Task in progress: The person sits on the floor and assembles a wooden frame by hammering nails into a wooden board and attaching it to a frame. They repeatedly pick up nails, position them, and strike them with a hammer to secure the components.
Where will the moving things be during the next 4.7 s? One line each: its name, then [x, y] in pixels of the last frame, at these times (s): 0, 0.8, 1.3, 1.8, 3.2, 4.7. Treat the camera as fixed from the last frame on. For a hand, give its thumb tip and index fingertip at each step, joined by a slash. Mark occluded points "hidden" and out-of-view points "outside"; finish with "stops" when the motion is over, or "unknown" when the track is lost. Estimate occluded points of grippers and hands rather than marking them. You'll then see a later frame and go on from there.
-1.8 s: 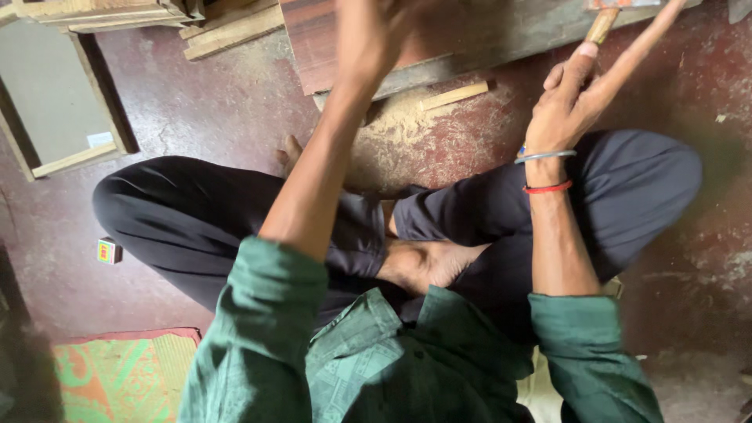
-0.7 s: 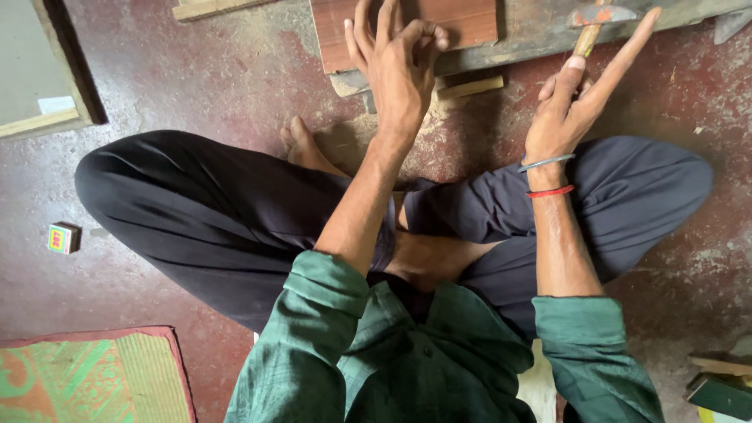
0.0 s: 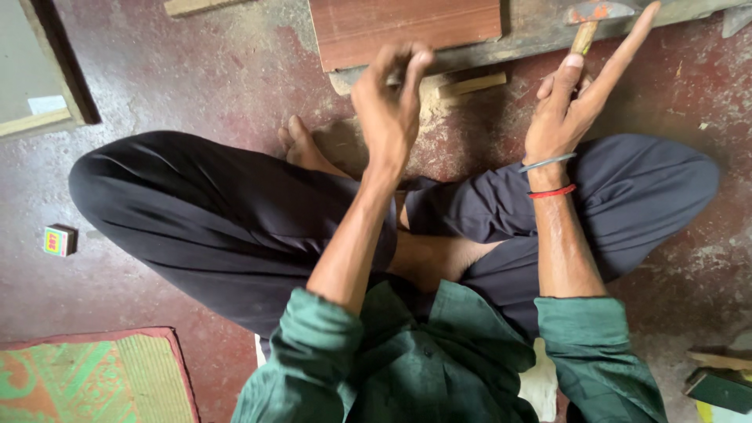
small hammer with wooden handle: [579, 48] [570, 51] [567, 50] [476, 68] [463, 68] [461, 63]
small metal nail: hidden [422, 41] [441, 45] stops
left hand: [423, 58]/[421, 53] [421, 50]/[419, 41] [433, 51]/[433, 40] [439, 53]/[434, 41] [434, 56]/[431, 46] [434, 57]/[431, 45]
right hand: [577, 73]/[640, 42] [568, 78]/[631, 43] [565, 74]/[627, 41] [476, 75]/[507, 26] [460, 72]/[484, 24] [467, 67]/[490, 15]

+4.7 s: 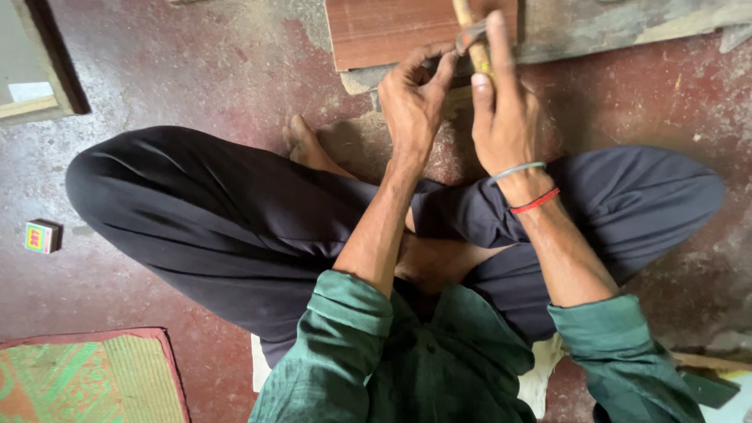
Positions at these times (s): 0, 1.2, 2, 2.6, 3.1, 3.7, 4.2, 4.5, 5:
small hammer with wooden handle: [483, 66] [505, 72] [487, 57] [488, 51] [507, 47] [499, 53] [489, 61] [480, 56] [488, 51]
left hand: [448, 57]/[445, 45] [333, 67]/[363, 38] [348, 63]/[359, 35] [349, 61]/[360, 32] [353, 68]/[362, 37] [369, 59]/[389, 33] [422, 66]/[436, 34] stops
right hand: [487, 70]/[517, 18] [509, 90]/[545, 40] [484, 65]/[519, 16] [488, 63]/[523, 10] [499, 65]/[535, 19] [497, 62]/[535, 12] [490, 69]/[525, 21] [482, 66]/[506, 14] [493, 60]/[526, 7]

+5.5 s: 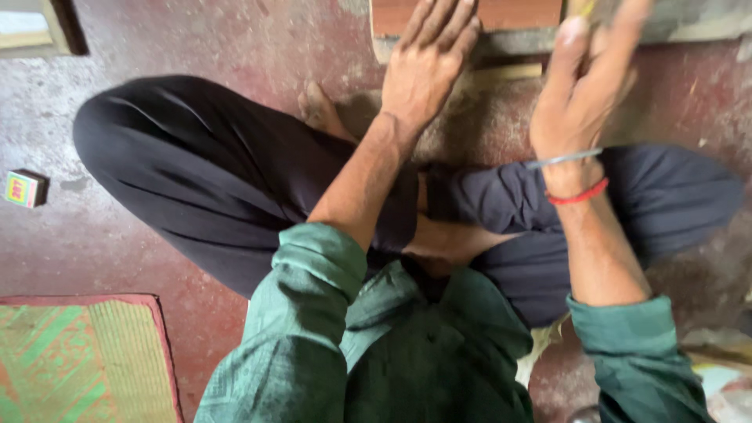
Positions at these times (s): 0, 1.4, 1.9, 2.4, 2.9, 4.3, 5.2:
small hammer with wooden handle: [580, 12] [524, 50] [533, 45] [574, 34] [723, 11] [703, 19] [703, 19]
left hand: [454, 50]/[468, 19] [457, 47]/[474, 19] [454, 48]/[472, 22] [455, 47]/[471, 23] [473, 40]/[483, 21] [460, 51]/[480, 25] [398, 41]/[395, 20]
right hand: [561, 47]/outside [537, 51]/outside [532, 60]/[569, 6] [575, 47]/outside [697, 31]/outside [652, 31]/[652, 27] [443, 13]/outside

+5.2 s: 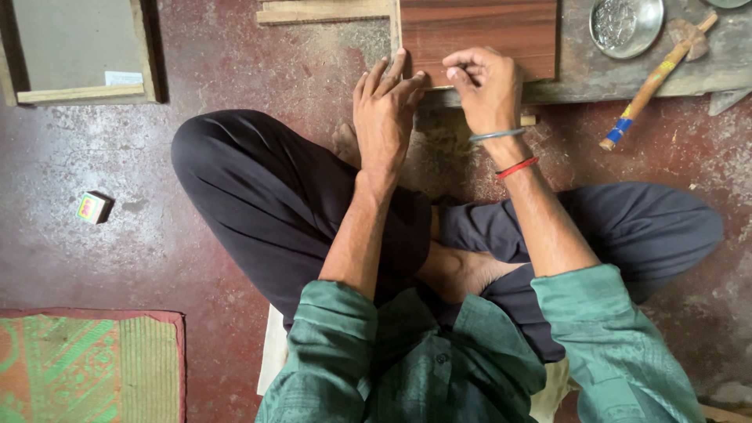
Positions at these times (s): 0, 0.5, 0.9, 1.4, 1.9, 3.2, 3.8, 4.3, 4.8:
small metal nail: [448, 68] [434, 78] [427, 77] [419, 77] [424, 80] [425, 81] [421, 76] [427, 80] [428, 77]
right hand: [453, 71]/[449, 61] [439, 70]/[436, 58] [437, 70]/[430, 47] [429, 70]/[417, 44] [426, 72]/[432, 36] [427, 76]/[446, 34] [434, 92]/[438, 68] [436, 86]/[433, 70] [435, 84]/[433, 68]

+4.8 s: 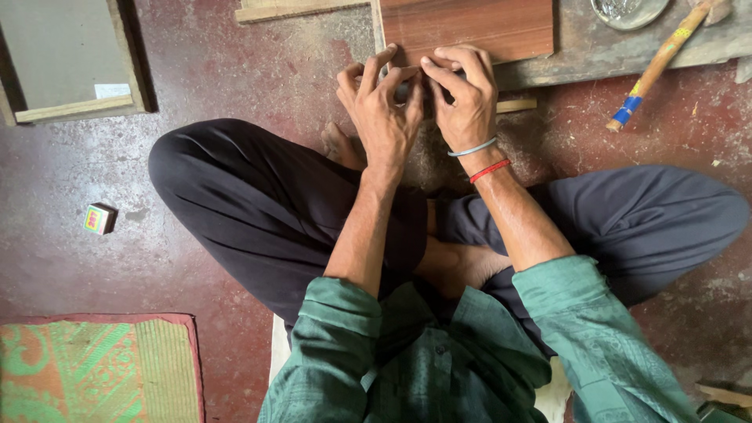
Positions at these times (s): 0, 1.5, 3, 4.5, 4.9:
small hammer with wooden handle: [660, 61] [660, 61] [455, 72] [448, 82] [442, 82]
right hand: [428, 76]/[424, 60] [657, 82]/[715, 45] [459, 96]/[454, 62] stops

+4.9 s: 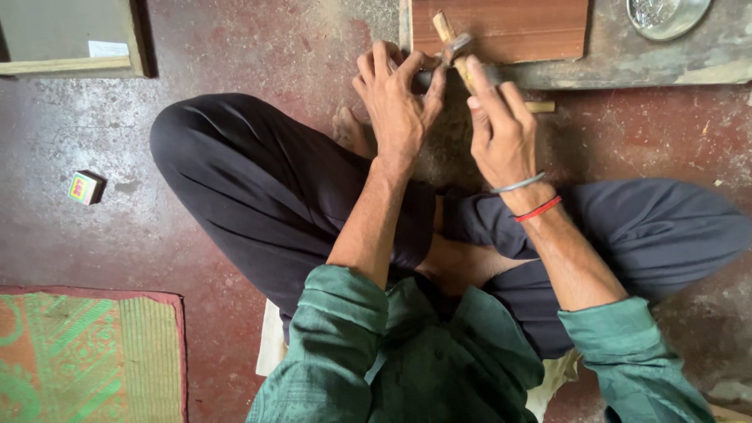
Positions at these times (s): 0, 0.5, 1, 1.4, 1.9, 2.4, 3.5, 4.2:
small hammer with wooden handle: [469, 78] [514, 86] [479, 93] [479, 72] [481, 75] [458, 77] stops
left hand: [444, 69]/[424, 62] [430, 74]/[431, 64] [431, 68]/[427, 62] stops
right hand: [478, 97]/[480, 58] [510, 107]/[525, 67] [473, 108]/[487, 70] [472, 91]/[483, 54] [477, 93]/[489, 59] [464, 87]/[472, 51] stops

